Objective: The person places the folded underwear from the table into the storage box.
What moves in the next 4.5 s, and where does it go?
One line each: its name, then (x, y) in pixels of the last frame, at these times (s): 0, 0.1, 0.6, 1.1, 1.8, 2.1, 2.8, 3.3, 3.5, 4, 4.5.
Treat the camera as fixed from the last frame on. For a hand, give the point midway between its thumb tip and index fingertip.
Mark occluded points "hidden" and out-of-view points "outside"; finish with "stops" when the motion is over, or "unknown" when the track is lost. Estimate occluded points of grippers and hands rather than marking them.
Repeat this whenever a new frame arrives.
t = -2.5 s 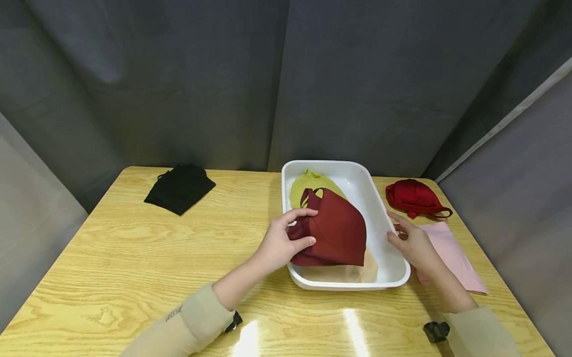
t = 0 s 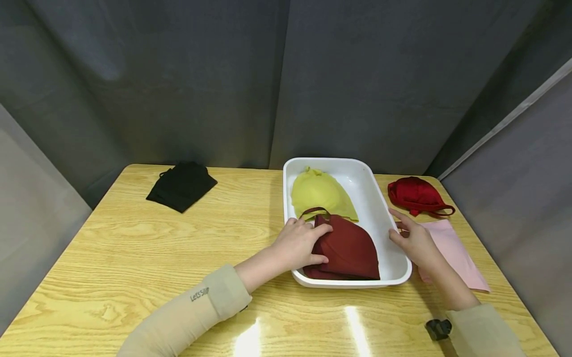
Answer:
left hand: (337, 243) (337, 243) (334, 241) (329, 238) (317, 232) (309, 226) (283, 211) (258, 195) (248, 189) (225, 175) (210, 170)

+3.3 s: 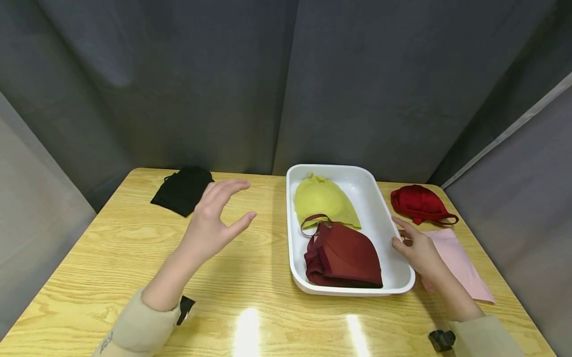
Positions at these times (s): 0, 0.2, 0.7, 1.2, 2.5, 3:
left hand: (261, 200) (251, 193) (229, 180) (215, 174) (192, 174) (187, 176)

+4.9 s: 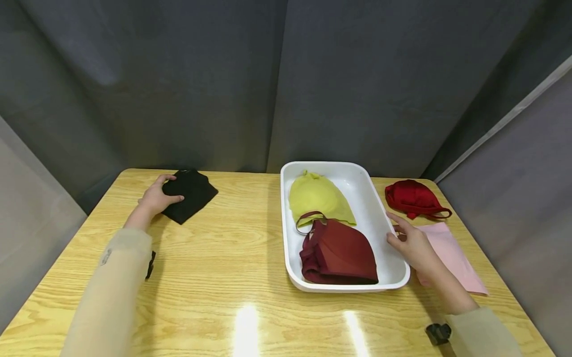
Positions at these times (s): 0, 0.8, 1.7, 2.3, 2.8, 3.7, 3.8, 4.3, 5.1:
folded black bra: (187, 194) (188, 194) (182, 195) (180, 192) (180, 189) (184, 183) (187, 182) (196, 176) (228, 168)
left hand: (191, 186) (192, 184) (189, 183) (186, 180) (185, 176) (186, 171) (187, 171) (195, 167) (224, 162)

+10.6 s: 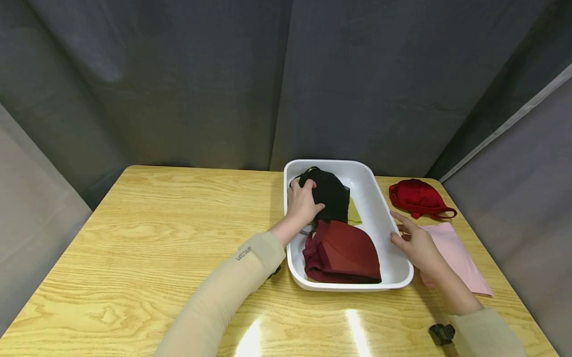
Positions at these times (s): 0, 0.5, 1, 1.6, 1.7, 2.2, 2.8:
left hand: (328, 194) (328, 189) (323, 187) (314, 198) (312, 200) (302, 212) (300, 223)

